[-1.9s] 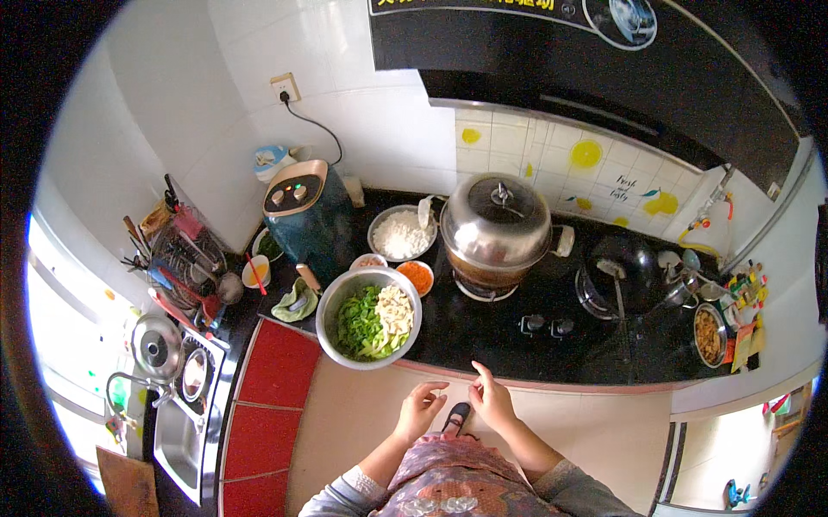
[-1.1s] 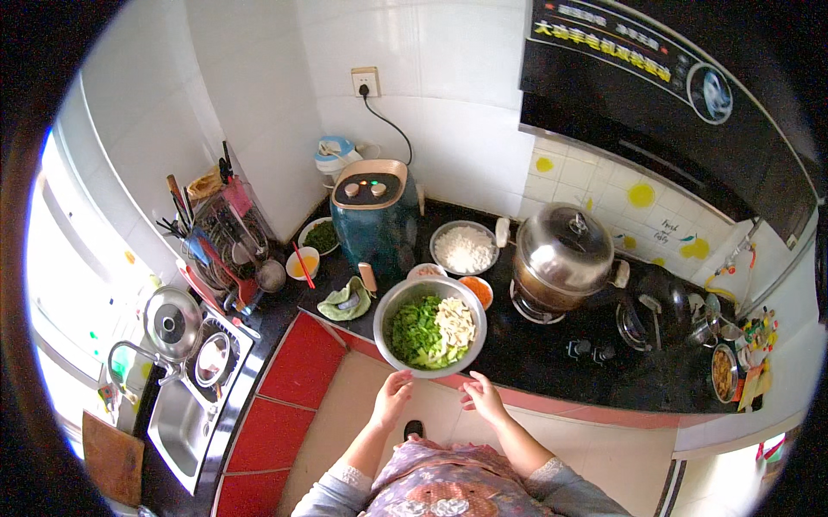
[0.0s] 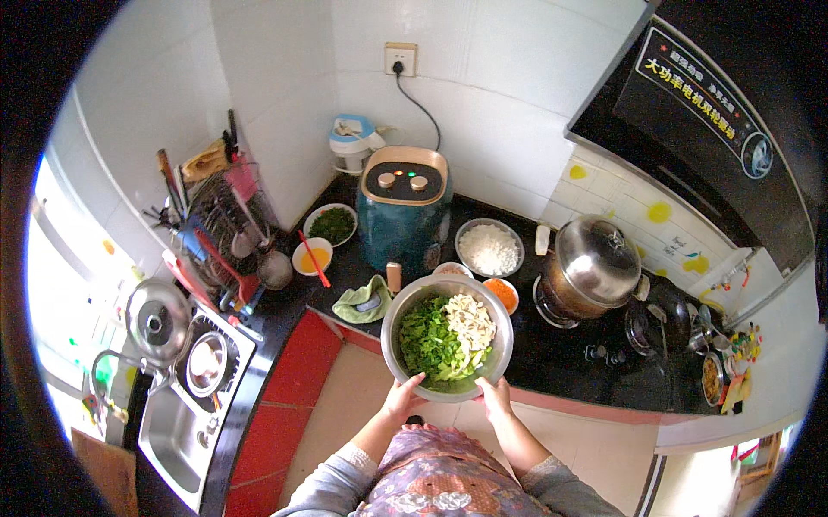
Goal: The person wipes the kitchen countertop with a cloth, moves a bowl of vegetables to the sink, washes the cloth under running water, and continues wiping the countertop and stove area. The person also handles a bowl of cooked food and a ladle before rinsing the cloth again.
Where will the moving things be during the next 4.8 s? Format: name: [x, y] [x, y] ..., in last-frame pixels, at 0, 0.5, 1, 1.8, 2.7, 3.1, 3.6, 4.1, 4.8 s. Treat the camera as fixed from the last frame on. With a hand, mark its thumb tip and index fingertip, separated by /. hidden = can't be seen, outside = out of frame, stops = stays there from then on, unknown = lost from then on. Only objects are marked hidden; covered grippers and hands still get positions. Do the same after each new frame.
large steel bowl of chopped vegetables: [446, 337] [353, 389] [238, 485] outside [146, 510] [147, 506] [147, 506] [147, 506] hidden
left hand: [422, 377]/[419, 371] [362, 438]/[359, 434] [294, 508]/[294, 508] outside outside outside/[196, 516] [185, 489]/[188, 488] [221, 482]/[238, 489] [335, 465]/[355, 471]
right hand: [477, 378]/[480, 373] [415, 399]/[413, 394] [303, 463]/[305, 451] [210, 511]/[210, 507] [179, 494]/[180, 493] [180, 493]/[184, 493] [187, 476]/[189, 478] [225, 491]/[225, 489] [352, 478]/[348, 475]

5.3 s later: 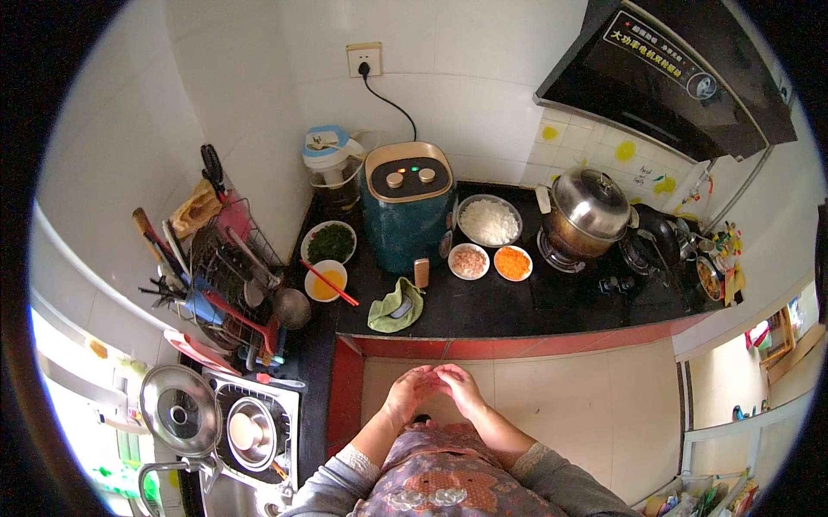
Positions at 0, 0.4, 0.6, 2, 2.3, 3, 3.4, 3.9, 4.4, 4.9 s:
green cloth: [396, 308] [396, 308] [396, 308] [397, 320] [420, 328] [372, 307] [393, 309] [386, 328] [305, 369] [301, 379]
left hand: [417, 369]/[430, 367] [430, 338]/[439, 336] [429, 316]/[430, 311] [415, 321]/[393, 294] [421, 341]/[413, 322] [390, 301]/[374, 285] [416, 308]/[401, 292] [390, 338]/[385, 322] [322, 370]/[306, 362] [316, 381]/[300, 375]
right hand: [440, 372]/[435, 371] [464, 339]/[457, 338] [480, 320]/[474, 318] [450, 320]/[444, 319] [438, 343]/[434, 343] [432, 342]/[429, 343] [433, 341]/[429, 342] [437, 359]/[433, 361] [434, 367]/[430, 370] [419, 364]/[415, 367]

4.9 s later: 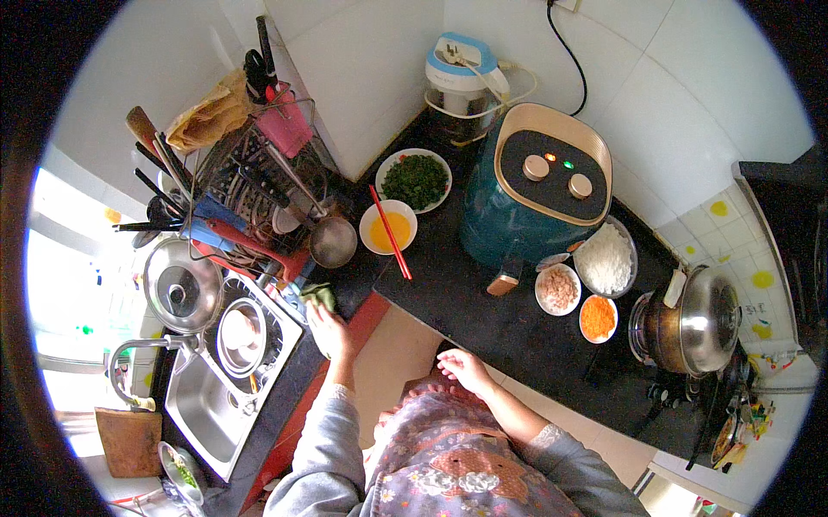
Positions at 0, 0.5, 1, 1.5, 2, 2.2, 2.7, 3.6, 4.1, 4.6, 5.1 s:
green cloth: [318, 300] [395, 300] [489, 322] [522, 323] [481, 292] [482, 285] [516, 307] [549, 355] [555, 348] [551, 352] [552, 358]
left hand: [331, 315]/[317, 302] [405, 321]/[403, 302] [511, 329]/[515, 312] [479, 312]/[483, 293] [459, 303]/[449, 273] [458, 300]/[448, 272] [463, 299]/[458, 272] [457, 297]/[458, 273] [503, 330]/[509, 303] stops
right hand: [441, 362]/[437, 359] [488, 363]/[481, 362] [505, 372]/[500, 369] [500, 337]/[517, 312] [451, 314]/[454, 290] [457, 303]/[462, 279] [491, 300]/[512, 283] [543, 361]/[544, 347] [537, 351]/[552, 335] [532, 360]/[548, 342] [534, 364]/[548, 347]

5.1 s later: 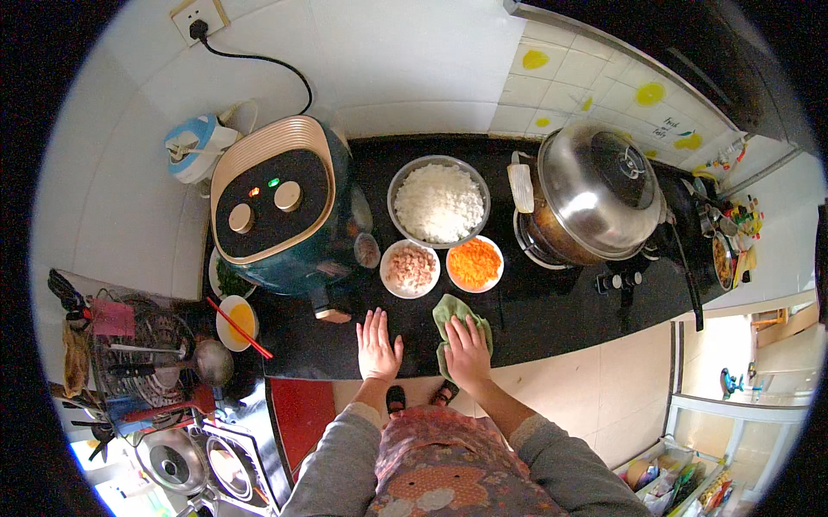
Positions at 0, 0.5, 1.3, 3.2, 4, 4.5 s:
green cloth: [461, 330] [436, 327] [438, 326] [478, 327] [537, 304] [558, 303]
left hand: [397, 339]/[382, 313] [398, 341]/[383, 314] [399, 341]/[382, 312] [387, 335]/[372, 314] [425, 353]/[414, 327] [471, 339]/[461, 313]
right hand: [447, 347]/[449, 323] [422, 337]/[415, 314] [426, 340]/[423, 317] [465, 333]/[469, 311] [532, 313]/[536, 294] [551, 309]/[552, 292]

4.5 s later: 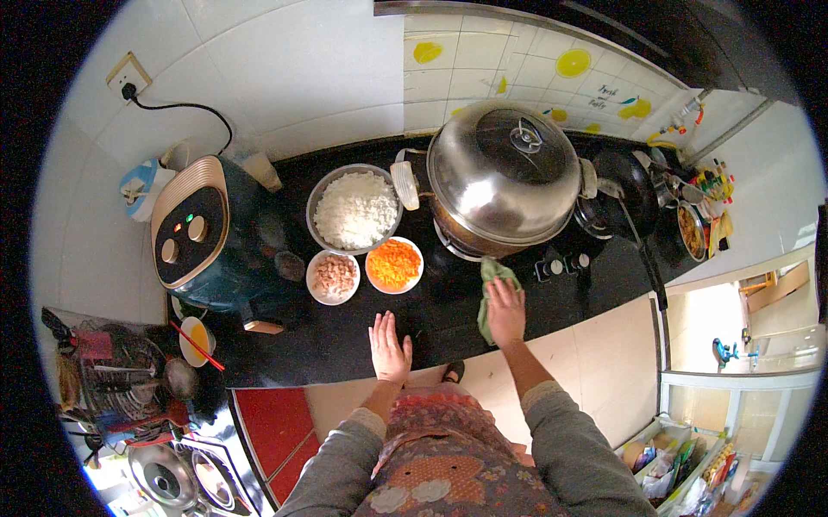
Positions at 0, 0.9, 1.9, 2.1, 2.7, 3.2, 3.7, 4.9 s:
green cloth: [498, 295] [522, 293] [463, 317] [504, 303] [446, 269] [454, 288] [454, 296] [480, 305]
right hand: [491, 302]/[490, 284] [512, 304]/[511, 286] [468, 333]/[458, 318] [498, 318]/[493, 301] [434, 279]/[435, 255] [447, 301]/[445, 276] [449, 312]/[446, 287] [484, 316]/[475, 299]

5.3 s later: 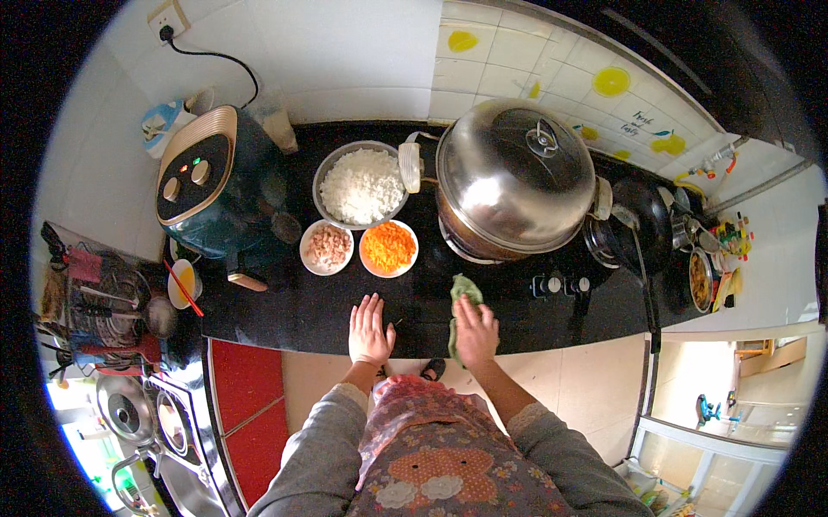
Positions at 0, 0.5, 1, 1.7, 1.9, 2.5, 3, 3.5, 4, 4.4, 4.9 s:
green cloth: [464, 310] [491, 310] [411, 321] [387, 372] [406, 372] [484, 307] [476, 311] [474, 313] [473, 307] [488, 332] [397, 345]
left hand: [391, 326]/[380, 299] [393, 326]/[382, 300] [396, 367]/[398, 360] [376, 359]/[388, 358] [371, 361]/[391, 359] [389, 342]/[411, 339] [418, 325]/[436, 318] [414, 326]/[431, 318] [416, 328]/[435, 322] [398, 331]/[418, 324] [323, 357]/[339, 336]
right hand: [463, 322]/[461, 301] [485, 321]/[486, 300] [411, 327]/[406, 308] [394, 371]/[380, 360] [411, 355]/[404, 340] [483, 313]/[485, 295] [478, 320]/[471, 302] [477, 322]/[468, 304] [476, 318]/[469, 300] [502, 317]/[497, 304] [399, 310]/[375, 314]

